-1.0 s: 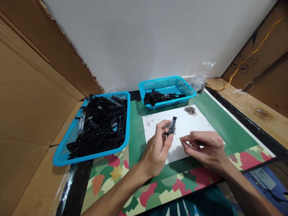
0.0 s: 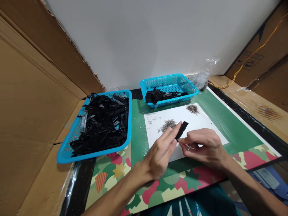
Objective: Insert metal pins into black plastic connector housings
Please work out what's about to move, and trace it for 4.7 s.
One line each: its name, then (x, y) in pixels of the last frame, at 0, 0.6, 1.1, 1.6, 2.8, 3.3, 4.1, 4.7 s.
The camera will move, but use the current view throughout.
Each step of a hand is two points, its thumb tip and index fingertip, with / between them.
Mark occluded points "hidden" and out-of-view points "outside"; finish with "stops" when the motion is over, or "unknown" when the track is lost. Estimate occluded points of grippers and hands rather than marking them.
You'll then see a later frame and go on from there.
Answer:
black plastic connector housing: (181, 131) (188, 134) (184, 140) (185, 142) (184, 143) (183, 139) (180, 132) (180, 132)
thin metal pick tool: (191, 147) hidden hidden (208, 126) (190, 133) (201, 129) (208, 151) (209, 146)
left hand: (177, 142)/(182, 122) (183, 140)/(187, 126) (182, 145)/(184, 141) (181, 147)/(184, 145) (183, 148)/(182, 148) (182, 144)/(183, 139) (177, 140)/(177, 133) (178, 138)/(176, 132)
right hand: (183, 143)/(184, 151) (191, 140)/(186, 144) (196, 129)/(194, 133) (207, 119)/(204, 125) (186, 141)/(185, 144) (196, 134)/(196, 134) (209, 148)/(203, 148) (209, 150)/(205, 146)

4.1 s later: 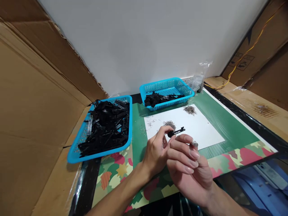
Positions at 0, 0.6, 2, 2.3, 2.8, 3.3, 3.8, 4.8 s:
black plastic connector housing: (176, 131) (176, 131) (175, 130) (167, 122) (165, 116) (156, 92) hidden hidden
thin metal pick tool: (194, 145) (196, 141) (189, 142) (191, 129) (196, 139) (185, 134) (176, 130) (185, 123)
left hand: (174, 139)/(174, 132) (175, 137)/(173, 132) (173, 138)/(172, 132) (166, 130)/(165, 127) (162, 118)/(161, 115) (155, 92)/(155, 88) (157, 96)/(156, 95) (118, 113)/(121, 110)
right hand: (194, 142)/(192, 143) (195, 144)/(194, 141) (188, 136)/(185, 142) (188, 131)/(187, 132) (192, 142)/(190, 145) (188, 133)/(184, 139) (176, 136)/(173, 137) (183, 124)/(184, 127)

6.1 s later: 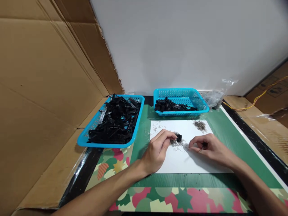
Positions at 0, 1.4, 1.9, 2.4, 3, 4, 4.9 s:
black plastic connector housing: (178, 138) (177, 138) (179, 147) (182, 149) (179, 147) (170, 144) (174, 153)
thin metal pick tool: hidden (212, 145) (208, 157) (207, 159) (200, 163) (206, 153) (184, 181)
left hand: (169, 139)/(176, 140) (173, 143)/(181, 145) (184, 154)/(187, 152) (184, 154)/(185, 157) (182, 152)/(184, 154) (172, 132)/(173, 127) (175, 141)/(184, 138)
right hand: (191, 147)/(191, 151) (194, 144)/(195, 148) (192, 153)/(189, 157) (191, 154)/(187, 158) (188, 153)/(185, 155) (193, 143)/(192, 145) (181, 164)/(176, 168)

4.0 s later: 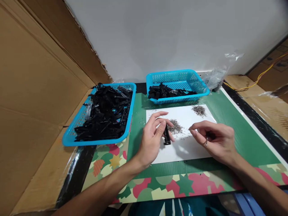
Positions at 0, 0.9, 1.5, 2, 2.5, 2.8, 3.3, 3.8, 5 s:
black plastic connector housing: (166, 134) (172, 144) (172, 144) (171, 144) (174, 148) (175, 147) (179, 138) (183, 139) (178, 142)
thin metal pick tool: (207, 140) (184, 171) (184, 170) (184, 166) (189, 172) (192, 171) (196, 147) (222, 129) (186, 131)
left hand: (168, 121)/(169, 115) (172, 131)/(181, 126) (175, 132)/(181, 126) (173, 128)/(179, 124) (179, 131)/(184, 122) (176, 131)/(185, 124) (181, 146)/(178, 138) (180, 144)/(178, 138) (180, 146)/(179, 141)
right hand: (192, 131)/(191, 133) (179, 154)/(175, 158) (180, 154)/(175, 159) (179, 151)/(177, 156) (182, 156)/(173, 156) (186, 155)/(175, 155) (183, 139)/(180, 144) (208, 122)/(191, 125) (179, 137)/(181, 142)

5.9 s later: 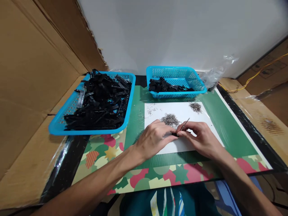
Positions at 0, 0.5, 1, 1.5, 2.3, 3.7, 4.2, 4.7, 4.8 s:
black plastic connector housing: (176, 134) (181, 122) (174, 118) (170, 113) (170, 115) (170, 115) (166, 112) (169, 116) (170, 116)
thin metal pick tool: (184, 125) (211, 107) (201, 112) (203, 113) (199, 118) (188, 122) (191, 124) (190, 129) (191, 130)
left hand: (178, 138)/(177, 134) (174, 126)/(173, 122) (169, 120)/(166, 114) (166, 115)/(166, 114) (169, 119)/(172, 116) (182, 130)/(175, 128) (178, 125)/(173, 123) (177, 125)/(175, 126) (178, 125)/(178, 125)
right hand: (178, 131)/(178, 136) (207, 106)/(203, 114) (197, 113)/(196, 114) (200, 113)/(198, 114) (194, 117)/(193, 120) (177, 124)/(180, 134) (178, 125)/(174, 126) (177, 126)/(175, 129) (180, 125)/(178, 129)

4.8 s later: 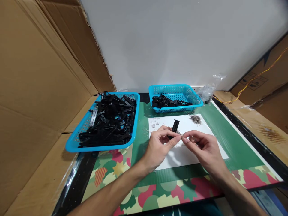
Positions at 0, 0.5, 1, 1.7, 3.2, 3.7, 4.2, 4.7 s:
black plastic connector housing: (174, 128) (188, 142) (187, 146) stops
thin metal pick tool: (195, 141) (212, 138) (201, 140) (199, 141) (202, 142) (200, 142) (210, 131) (202, 133)
left hand: (182, 137)/(182, 137) (186, 151)/(190, 136) (189, 155)/(191, 153) (189, 153)/(190, 153) (188, 150)/(190, 147) (188, 150)/(191, 147) (188, 152)/(192, 150) (189, 152)/(191, 152)
right hand: (184, 137)/(183, 140) (199, 137)/(201, 142) (193, 142)/(195, 146) (193, 141)/(193, 144) (194, 140)/(192, 142) (193, 141)/(191, 143) (202, 130)/(196, 137) (196, 133)/(194, 140)

